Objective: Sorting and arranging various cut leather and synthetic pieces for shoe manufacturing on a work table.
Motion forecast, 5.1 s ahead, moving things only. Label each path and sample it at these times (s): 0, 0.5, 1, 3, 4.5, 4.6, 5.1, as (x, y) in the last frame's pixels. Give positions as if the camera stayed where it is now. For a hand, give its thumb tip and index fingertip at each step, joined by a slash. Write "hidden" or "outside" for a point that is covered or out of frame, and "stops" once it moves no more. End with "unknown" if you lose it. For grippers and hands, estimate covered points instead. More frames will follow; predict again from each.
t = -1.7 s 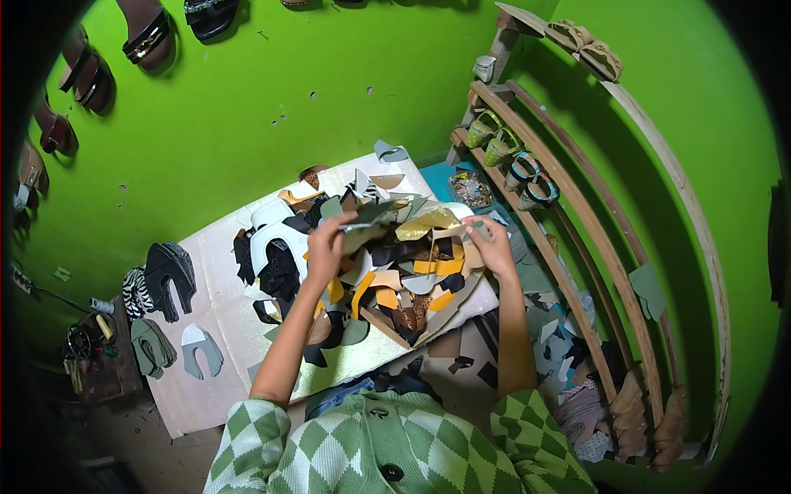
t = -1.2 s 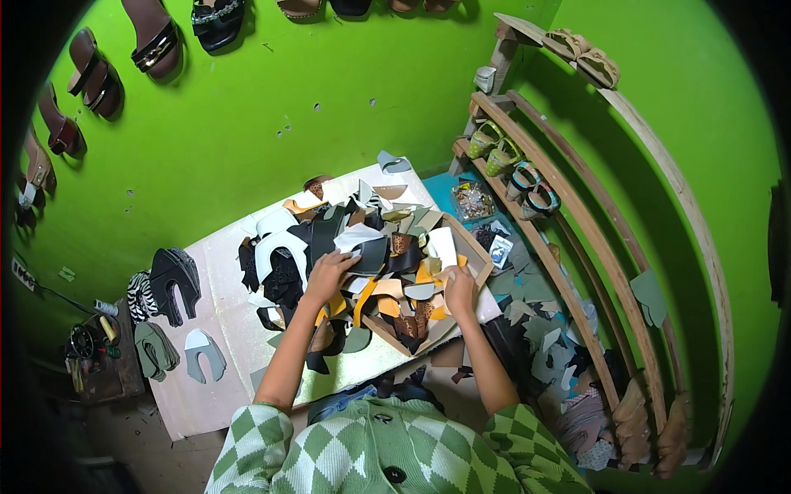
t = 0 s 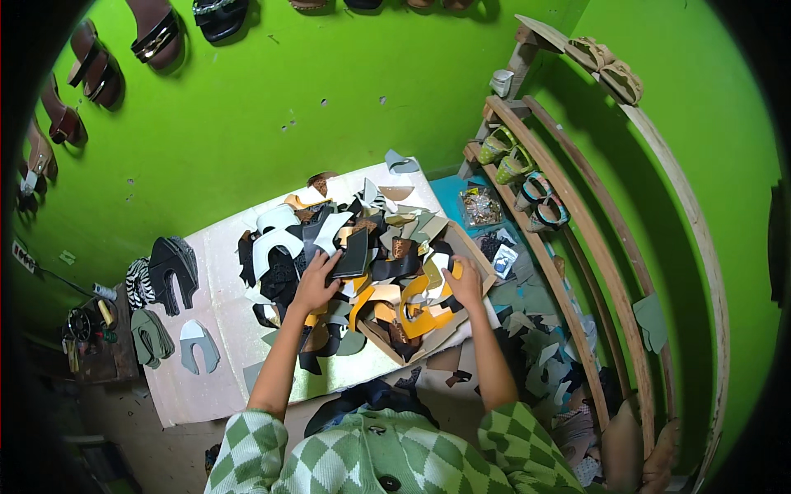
grey U-shaped leather upper: hidden hidden hidden hidden (260, 372) (249, 383) (241, 393)
left hand: (338, 285)/(339, 251) (366, 327)/(359, 288) unknown
right hand: (444, 272)/(459, 254) (390, 332)/(391, 324) (427, 296)/(432, 290) (466, 280)/(477, 264) (283, 374)/(286, 367) (272, 391)/(270, 380) (269, 392)/(262, 364)

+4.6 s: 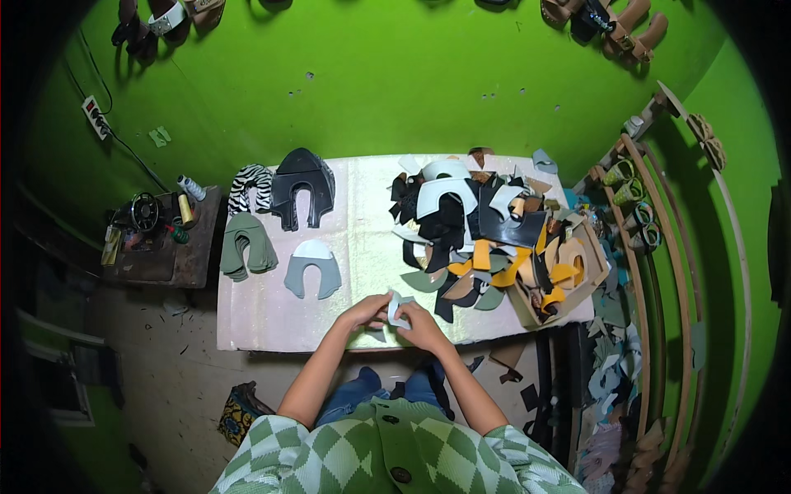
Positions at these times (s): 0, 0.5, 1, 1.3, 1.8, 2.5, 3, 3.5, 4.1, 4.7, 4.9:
grey U-shaped leather upper: (395, 311) (381, 321) (416, 302) (391, 312) (398, 310) stops
blue-grey arched leather piece: hidden hidden hidden hidden hidden hidden (489, 235) (510, 188) (492, 191) stops
pale blue U-shaped upper: (446, 189) (446, 189) (446, 189) (446, 189) (446, 189) (446, 189) (446, 189) (446, 189) (446, 189) (450, 163) (456, 163)
yellow U-shaped upper: hidden hidden hidden hidden hidden hidden hidden hidden (536, 198) (525, 212) (525, 212)
glossy black leather sheet: (509, 228) (509, 228) (509, 228) (509, 228) (509, 228) (509, 228) (517, 209) hidden hidden hidden hidden
left hand: (389, 294)/(395, 307) (380, 321)/(385, 317) (378, 299)/(380, 292) (371, 306)/(372, 311) (368, 325)/(363, 313) (410, 304)/(408, 287) (430, 307)/(426, 298) (429, 306)/(428, 300) (445, 248)/(457, 223) (440, 195)/(436, 180) (444, 194)/(439, 177)
right hand: (398, 329)/(400, 318) (393, 330)/(397, 300) (424, 312)/(428, 305) (384, 336)/(386, 320) (454, 299)/(470, 269) (469, 272)/(489, 253) (488, 242)/(492, 233) (504, 209)/(504, 186) (510, 214)/(495, 200) (472, 286)/(467, 281) (472, 258)/(467, 246)

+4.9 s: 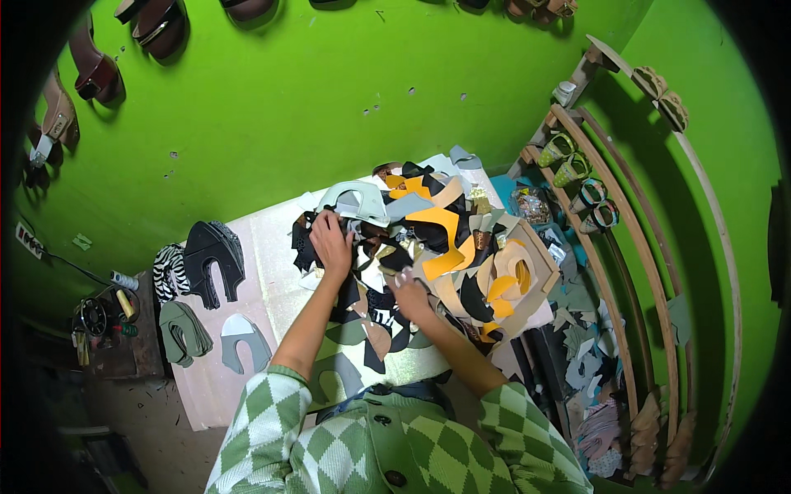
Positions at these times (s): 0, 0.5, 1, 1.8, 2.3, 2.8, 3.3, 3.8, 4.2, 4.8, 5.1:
left hand: (348, 235)/(337, 218) (374, 286)/(371, 280) (335, 301)/(331, 298) (315, 358)/(311, 359) stops
right hand: (399, 291)/(392, 278) (405, 282)/(394, 270) (379, 283)/(380, 272) (337, 349)/(340, 344) (349, 354)/(354, 351) (349, 358)/(351, 350) (350, 369)/(335, 359) (339, 358)/(337, 342) (333, 350)/(338, 346) (333, 349)/(337, 344) (333, 360)/(334, 339)

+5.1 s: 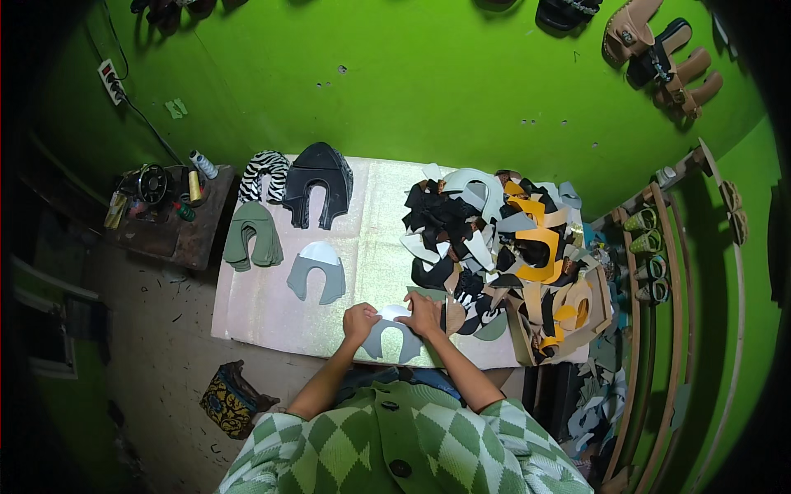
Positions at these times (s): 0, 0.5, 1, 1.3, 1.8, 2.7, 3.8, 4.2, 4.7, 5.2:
grey U-shaped leather upper: (393, 327) (392, 327) (393, 328) (393, 327) (393, 328) (393, 329) (391, 328) (386, 324) (319, 274) (320, 268)
white toe cap piece: (394, 312) (393, 312) (395, 314) (395, 312) (393, 312) (397, 319) (392, 316) (384, 309) (320, 257) (322, 254)
left hand: (381, 318)/(374, 314) (380, 317)/(374, 313) (381, 318)/(375, 313) (381, 318)/(375, 313) (381, 318)/(376, 313) (380, 318)/(378, 316) (377, 319)/(374, 314) (367, 312)/(364, 309) (309, 263)/(302, 257) (308, 259)/(301, 253)
right hand: (397, 321)/(407, 302) (404, 319)/(408, 309) (405, 319)/(408, 310) (406, 325)/(409, 306) (400, 325)/(413, 300) (414, 327)/(415, 317) (399, 326)/(404, 316) (401, 319)/(408, 316) (341, 268)/(346, 269) (344, 268)/(353, 266)

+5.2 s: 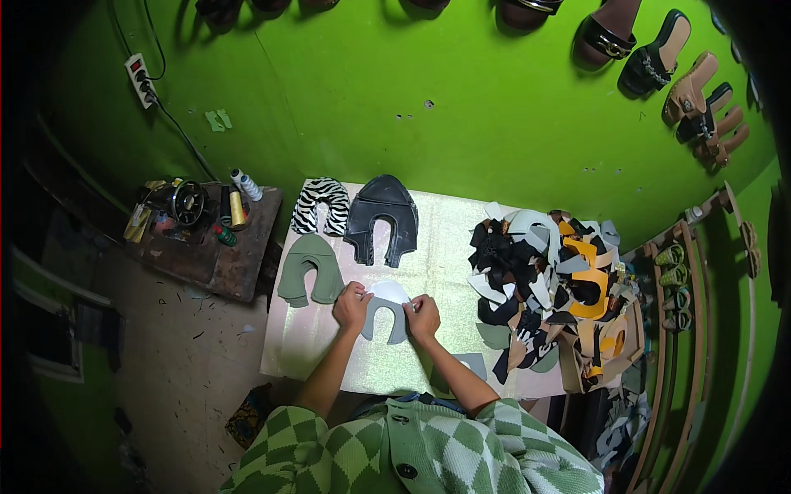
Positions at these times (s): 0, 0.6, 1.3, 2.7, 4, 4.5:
pale blue U-shaped upper: (539, 222) (539, 222) (539, 222) (539, 222) (539, 222) (537, 205)
bunch of black and white leather pieces: hidden hidden hidden hidden (561, 258) (568, 228)
left hand: (368, 297)/(360, 290) (385, 324)/(381, 299) (459, 339)/(455, 314) (514, 296)/(522, 280) (499, 278)/(521, 251) (512, 212)/(520, 202)
right hand: (406, 306)/(414, 304) (393, 327)/(393, 304) (537, 324)/(538, 318) (547, 332)/(550, 320) (542, 286)/(557, 256) (585, 244)/(586, 228)

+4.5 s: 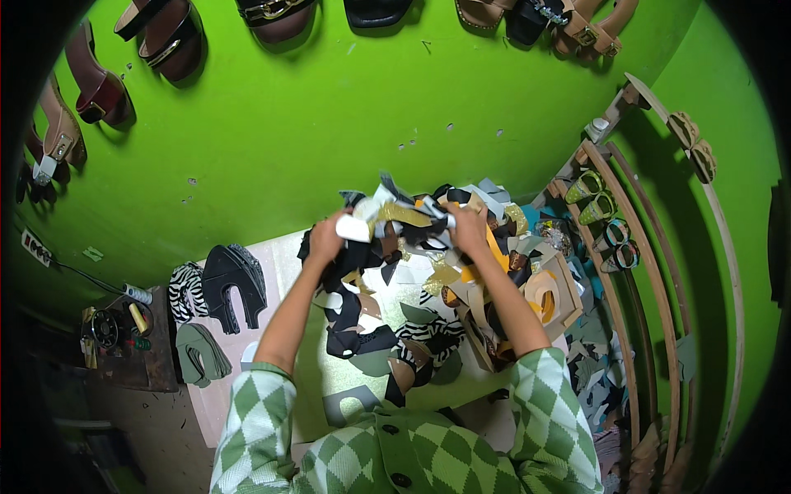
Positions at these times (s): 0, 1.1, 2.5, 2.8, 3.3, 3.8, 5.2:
pale blue U-shaped upper: (367, 210) (330, 225) (365, 230) (334, 228) (345, 228) stops
yellow U-shaped upper: (496, 251) (496, 251) (443, 240) (441, 240) (479, 250) stops
dark speckled shoe upper: hidden (380, 196) (409, 197) stops
bunch of black and white leather pieces: (414, 220) (432, 194) (424, 310) (424, 310) hidden hidden hidden
left hand: (345, 228)/(351, 214) (306, 252)/(304, 231) (347, 251)/(343, 213) (334, 271)/(321, 245) (317, 300)/(313, 281) (333, 297)/(325, 279) (364, 286)/(365, 281)
right hand: (452, 226)/(444, 207) (469, 205)/(474, 186) (444, 260)/(433, 250) (445, 258)/(441, 239) (360, 291)/(349, 279) (420, 230)/(422, 219) (379, 276)/(382, 266)

